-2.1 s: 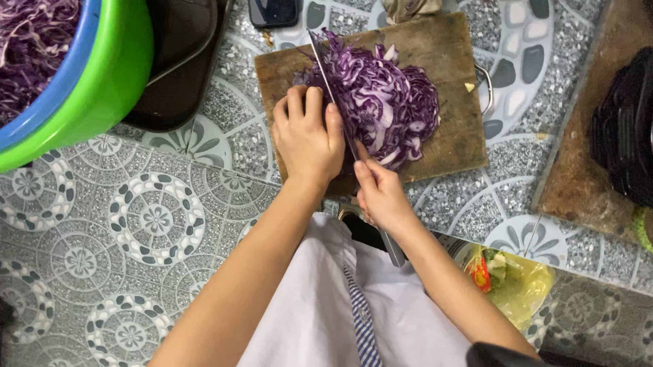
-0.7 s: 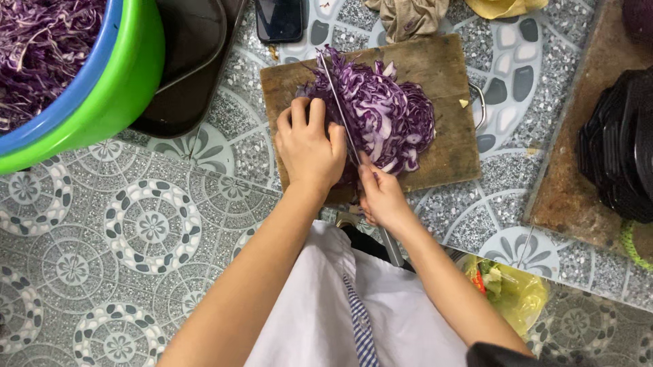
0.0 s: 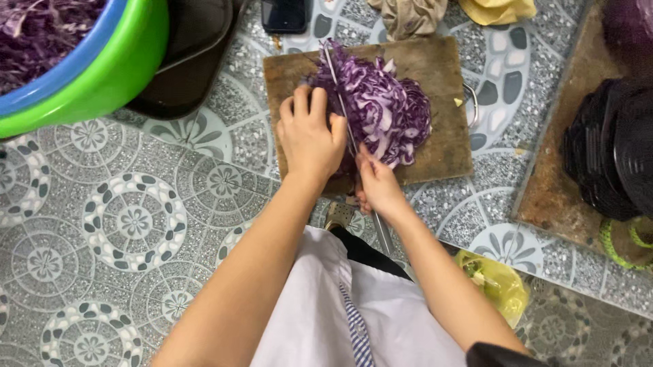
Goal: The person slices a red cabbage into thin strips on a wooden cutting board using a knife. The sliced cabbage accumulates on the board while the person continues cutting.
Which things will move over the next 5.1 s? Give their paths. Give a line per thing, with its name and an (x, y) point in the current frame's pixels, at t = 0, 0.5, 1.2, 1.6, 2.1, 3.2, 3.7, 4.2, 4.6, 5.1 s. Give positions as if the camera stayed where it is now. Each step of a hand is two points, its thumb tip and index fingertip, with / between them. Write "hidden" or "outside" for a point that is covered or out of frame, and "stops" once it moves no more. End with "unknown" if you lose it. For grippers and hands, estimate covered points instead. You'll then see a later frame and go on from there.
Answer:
large steel kitchen knife: (350, 136) (374, 122) (360, 138) (356, 146) (359, 149) (339, 145) (340, 150) (340, 161) (345, 173) (342, 159)
left hand: (335, 115)/(322, 95) (339, 113)/(322, 90) (343, 106)/(318, 86) (338, 112)/(319, 92) (339, 115)/(320, 95) (325, 110)/(310, 90) stops
right hand: (357, 154)/(350, 145) (378, 144)/(372, 154) (361, 169)/(369, 161) (361, 182)/(369, 174) (361, 189)/(369, 179) (341, 183)/(353, 170) (340, 193)/(356, 176) (344, 199)/(361, 182) (348, 202)/(361, 190) (346, 193)/(360, 178)

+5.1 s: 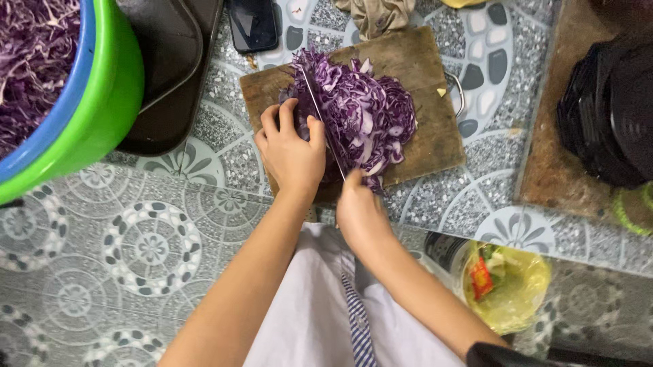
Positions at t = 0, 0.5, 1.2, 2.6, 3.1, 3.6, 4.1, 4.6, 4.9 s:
large steel kitchen knife: (338, 163) (338, 152) (351, 164) (340, 166) (342, 153) (339, 164) (337, 168) (331, 167) (331, 152)
right hand: (346, 196)/(359, 179) (350, 184)/(360, 168) (357, 196)/(372, 169) (348, 204)/(360, 193) (347, 193)/(355, 180) (349, 210)/(360, 202) (349, 212)/(359, 204) (342, 211)/(359, 198) (340, 199)/(356, 184)

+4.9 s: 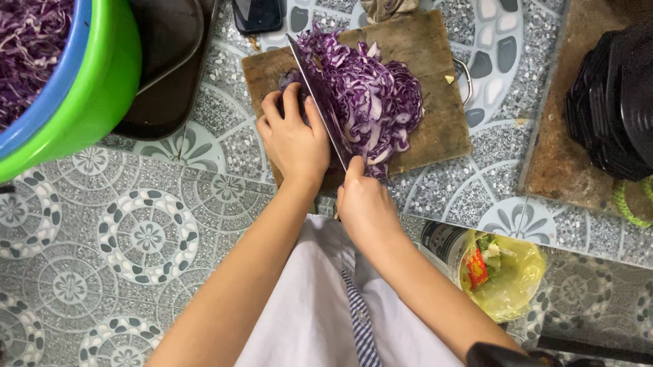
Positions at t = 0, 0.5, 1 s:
large steel kitchen knife: (334, 141) (328, 128) (330, 122)
right hand: (342, 188)/(359, 173) (336, 179)/(352, 165) (344, 172)/(357, 158)

